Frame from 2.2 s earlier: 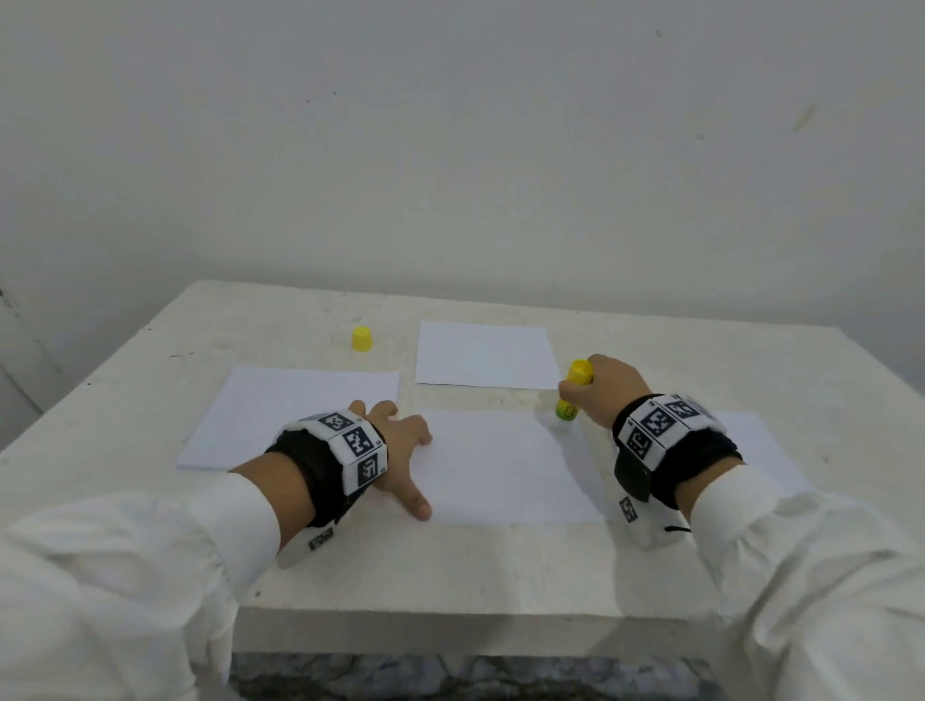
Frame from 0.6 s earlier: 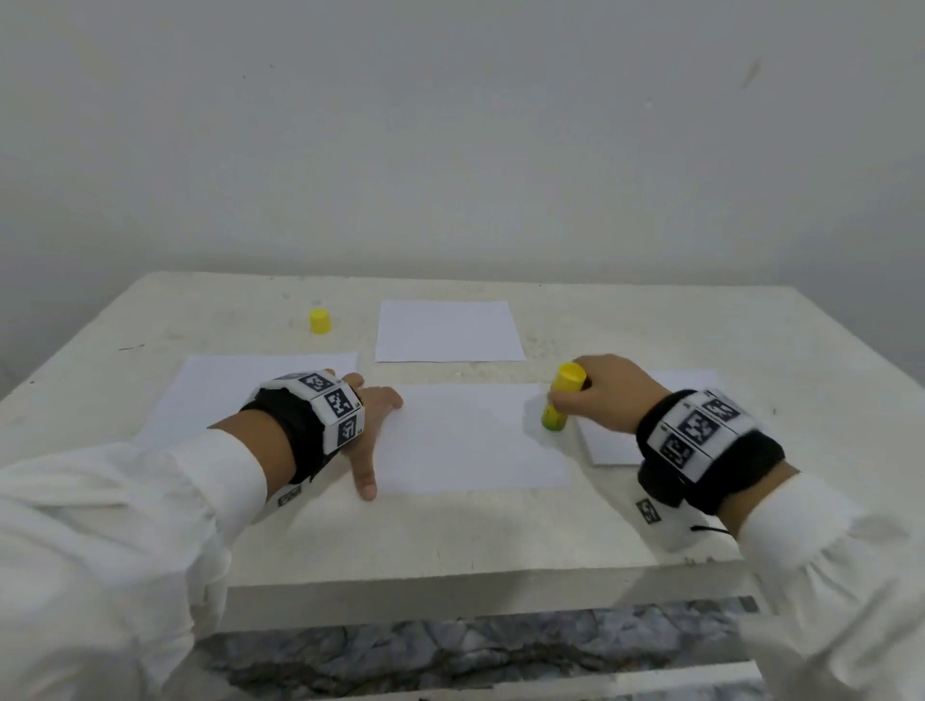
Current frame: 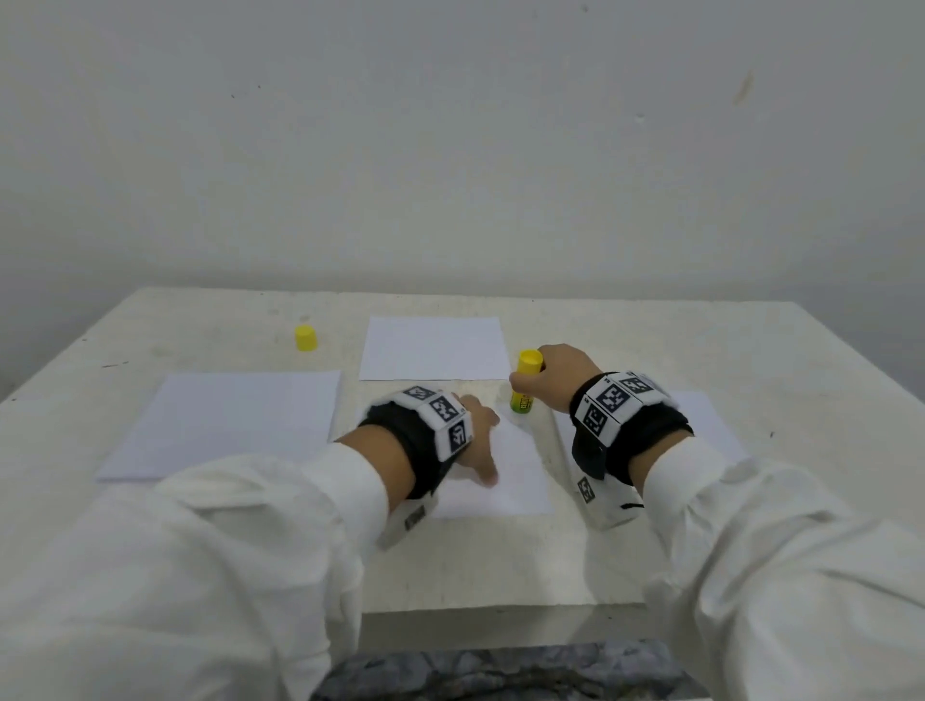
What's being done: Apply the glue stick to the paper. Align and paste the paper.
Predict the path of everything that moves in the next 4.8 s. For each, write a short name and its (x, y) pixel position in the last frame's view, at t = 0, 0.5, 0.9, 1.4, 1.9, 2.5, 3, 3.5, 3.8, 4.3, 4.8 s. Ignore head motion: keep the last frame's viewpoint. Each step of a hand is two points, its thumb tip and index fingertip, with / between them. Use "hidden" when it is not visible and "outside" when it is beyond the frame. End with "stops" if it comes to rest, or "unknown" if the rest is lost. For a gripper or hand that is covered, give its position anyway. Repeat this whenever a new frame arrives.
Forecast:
yellow glue stick: (526, 380) (551, 451) (567, 338) (544, 347) stops
white paper sheet: (234, 421) (234, 421) (234, 421) (234, 421) (234, 421) (234, 421) (236, 417) (215, 398) (308, 386) (443, 439) (443, 449)
left hand: (492, 481)/(487, 418) (490, 487)/(485, 421) (481, 473)/(484, 423) (469, 453)/(469, 436) (333, 405)/(332, 388) (171, 450)/(179, 403) (171, 455)/(171, 401) (131, 423)/(141, 399) (220, 410)/(236, 393) (363, 482)/(372, 461) (361, 492)/(369, 472)
right hand: (514, 376)/(539, 381) (536, 452)/(557, 451) (562, 357)/(559, 348) (541, 361)/(547, 346) (470, 379)/(495, 374) (284, 442)/(338, 389) (269, 425)/(301, 409) (254, 421)/(264, 413) (379, 410)/(388, 406) (515, 471)/(532, 462) (515, 481)/(528, 465)

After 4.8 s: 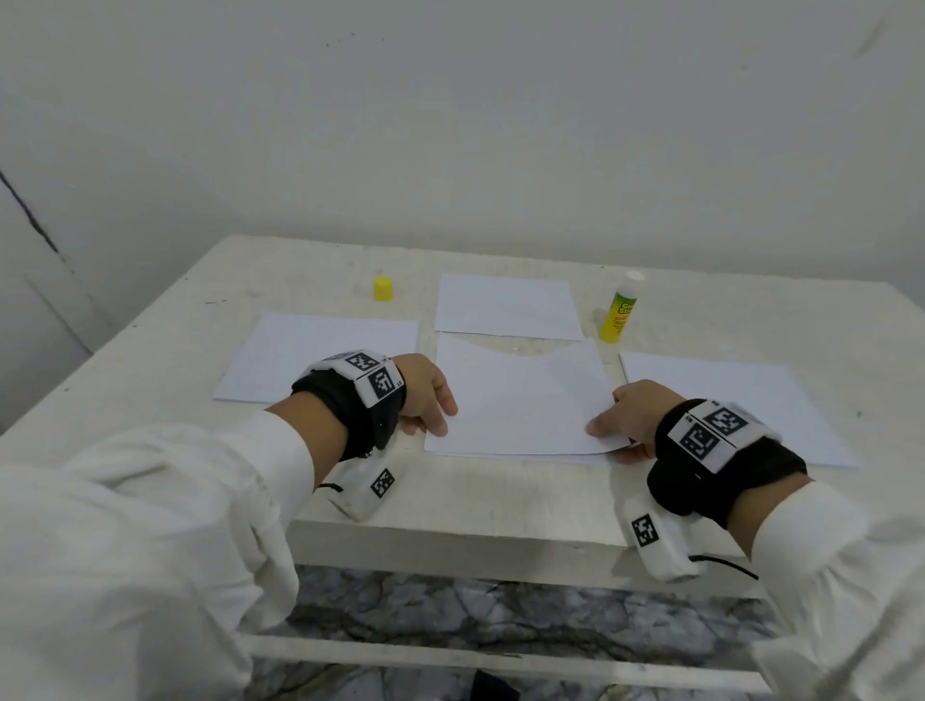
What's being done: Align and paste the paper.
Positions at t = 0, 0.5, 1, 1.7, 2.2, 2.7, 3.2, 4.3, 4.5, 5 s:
white paper sheet: (520, 399) (518, 401) (536, 400) (552, 402) (536, 396) (525, 385) (525, 385) (525, 385) (525, 385) (540, 396)
left hand: (443, 431)/(450, 414) (442, 437)/(450, 419) (440, 438)/(449, 420) (441, 437)/(450, 419) (448, 438)/(454, 384) (443, 439)/(446, 366) (533, 460)/(509, 364) (442, 461)/(448, 354) (445, 459)/(444, 362) (461, 402)/(463, 342)
right hand: (591, 435)/(603, 421) (592, 434)/(602, 424) (606, 435)/(619, 428) (605, 443)/(619, 436) (582, 449)/(589, 398) (478, 454)/(477, 361) (587, 458)/(578, 365) (501, 460)/(477, 370) (592, 459)/(560, 362) (596, 456)/(571, 379)

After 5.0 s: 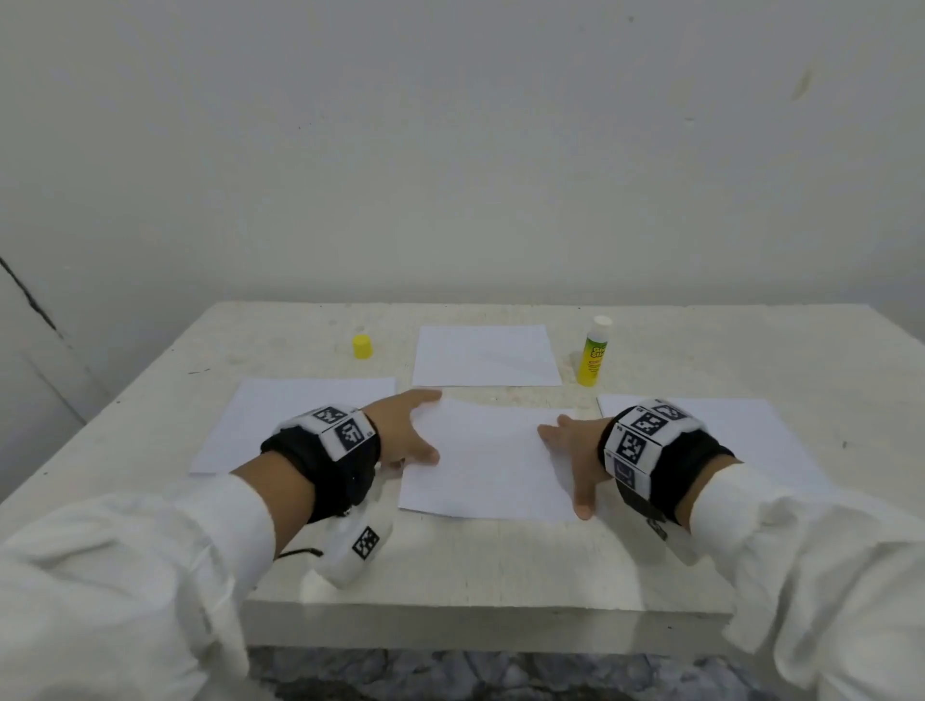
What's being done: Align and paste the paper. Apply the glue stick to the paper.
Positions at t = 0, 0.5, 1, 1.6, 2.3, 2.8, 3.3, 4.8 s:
yellow glue stick: (594, 351) (594, 351) (594, 351) (594, 351) (594, 351) (594, 351) (594, 351) (491, 357)
white paper sheet: (491, 461) (484, 357) stops
white paper sheet: (737, 437) (737, 437) (737, 437) (737, 437) (737, 437) (700, 442) (710, 436) (492, 466)
left hand: (435, 460)/(438, 397) (412, 370)/(423, 353) (435, 368)/(426, 361) (559, 390)/(542, 386) (655, 454)/(612, 382) (653, 436)/(656, 421) (637, 447)/(638, 433) (420, 505)/(437, 443)
right hand: (576, 507)/(549, 427) (555, 390)/(545, 372) (538, 372)/(547, 372) (658, 423)/(671, 401) (725, 491)/(780, 487) (735, 457)/(733, 431) (735, 523)/(726, 498) (480, 362)/(498, 359)

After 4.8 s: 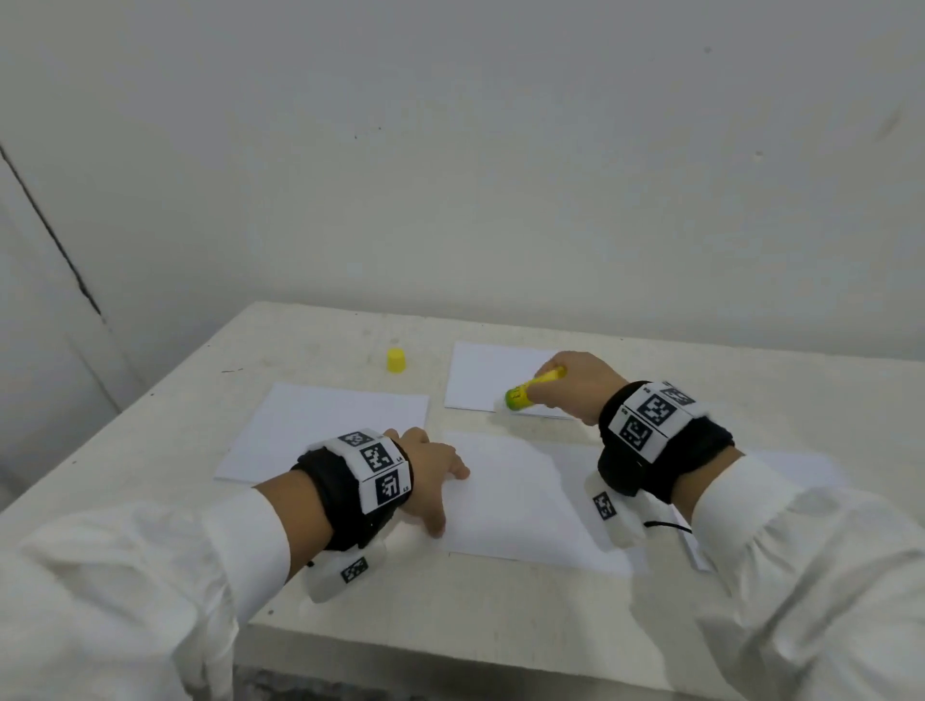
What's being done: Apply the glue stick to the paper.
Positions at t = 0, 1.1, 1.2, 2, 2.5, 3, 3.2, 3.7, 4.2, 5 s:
yellow glue stick: (533, 387) (605, 419) (598, 399) (461, 489) (625, 509) (617, 426) (618, 425) (634, 482) (687, 395) (646, 394)
left hand: (447, 539)/(467, 471) (439, 539)/(457, 453) (438, 538)/(456, 439) (435, 544)/(449, 453) (438, 542)/(448, 451) (469, 540)/(489, 437) (578, 520)/(582, 451) (574, 528)/(580, 455) (570, 541)/(574, 466) (566, 525)/(580, 463)
right hand: (523, 391)/(541, 390) (599, 417)/(617, 425) (586, 400)/(602, 408) (453, 485)/(476, 490) (615, 505)/(640, 515) (608, 422)/(629, 427) (610, 421)/(631, 425) (619, 475)/(646, 482) (687, 415)/(681, 398) (636, 420)/(666, 401)

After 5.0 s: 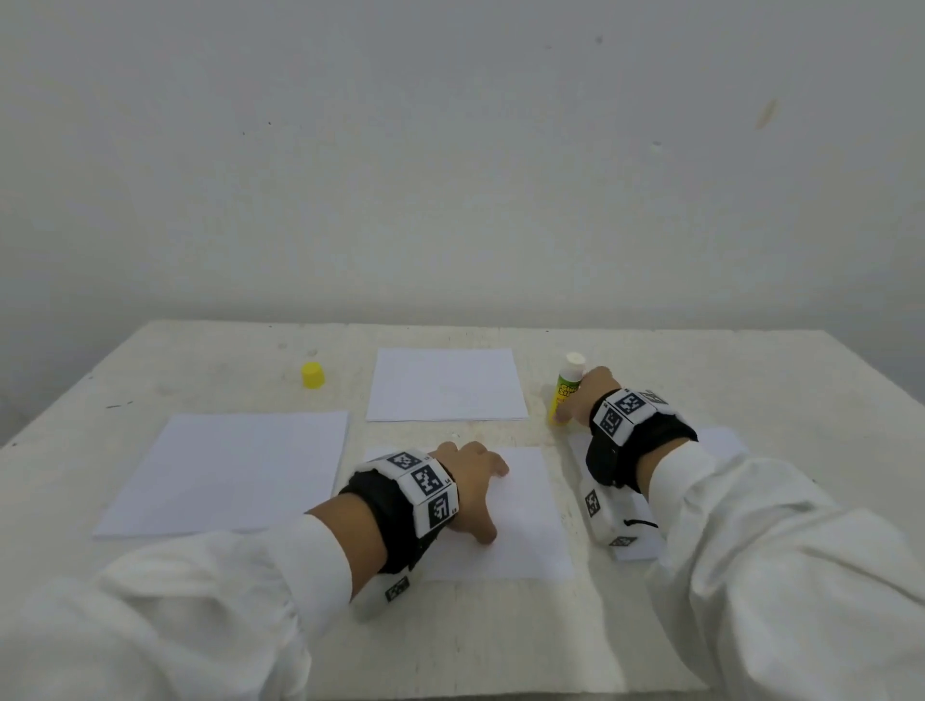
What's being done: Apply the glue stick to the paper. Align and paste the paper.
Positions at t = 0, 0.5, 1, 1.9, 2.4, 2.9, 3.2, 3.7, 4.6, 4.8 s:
white paper sheet: (234, 468) (234, 468) (234, 468) (219, 452) (317, 447) (444, 507) (437, 521) (427, 533) (420, 558) (416, 565)
left hand: (492, 533)/(506, 465) (290, 478)/(294, 437) (181, 493)/(183, 455) (131, 474)/(144, 446) (240, 468)/(254, 434) (373, 520)/(384, 499) (368, 532)/(379, 512) (366, 537)/(377, 517) stops
right hand: (559, 415)/(587, 392) (362, 441)/(391, 433) (289, 481)/(349, 437) (242, 483)/(294, 472) (397, 471)/(415, 458) (539, 535)/(555, 523) (526, 540)/(549, 534) (537, 538)/(557, 517) (545, 550)/(572, 532) (549, 551)/(566, 530)

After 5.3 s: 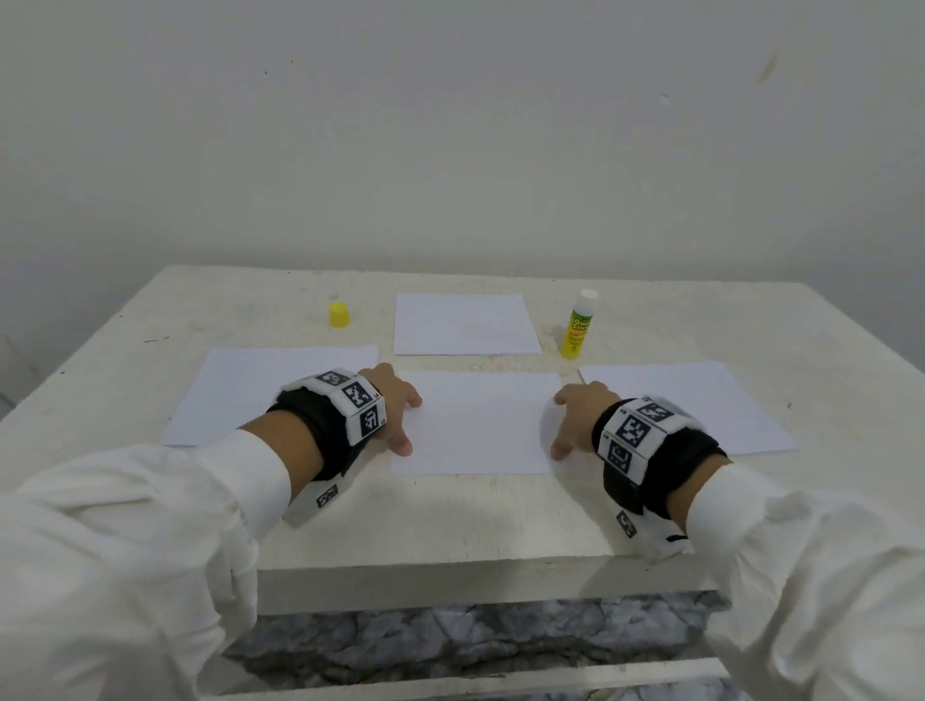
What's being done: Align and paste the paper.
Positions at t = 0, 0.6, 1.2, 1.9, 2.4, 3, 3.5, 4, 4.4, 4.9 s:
white paper sheet: (480, 421) (513, 387) (513, 387) (513, 387) (513, 387) (497, 405) (467, 296) (458, 319) stops
left hand: (413, 450)/(417, 396) (408, 466)/(412, 376) (537, 474)/(530, 379) (429, 469)/(426, 377) (427, 472)/(419, 382) (395, 408)/(421, 395) (400, 325)/(407, 308) (410, 340)/(399, 329) (579, 401)/(545, 401) (637, 425)/(597, 367)
right hand: (550, 453)/(565, 410) (474, 466)/(476, 371) (545, 475)/(531, 386) (466, 467)/(430, 407) (570, 468)/(538, 371) (545, 441)/(539, 389) (520, 315)/(520, 313) (504, 347)/(513, 331) (660, 406)/(669, 393) (683, 429)/(719, 415)

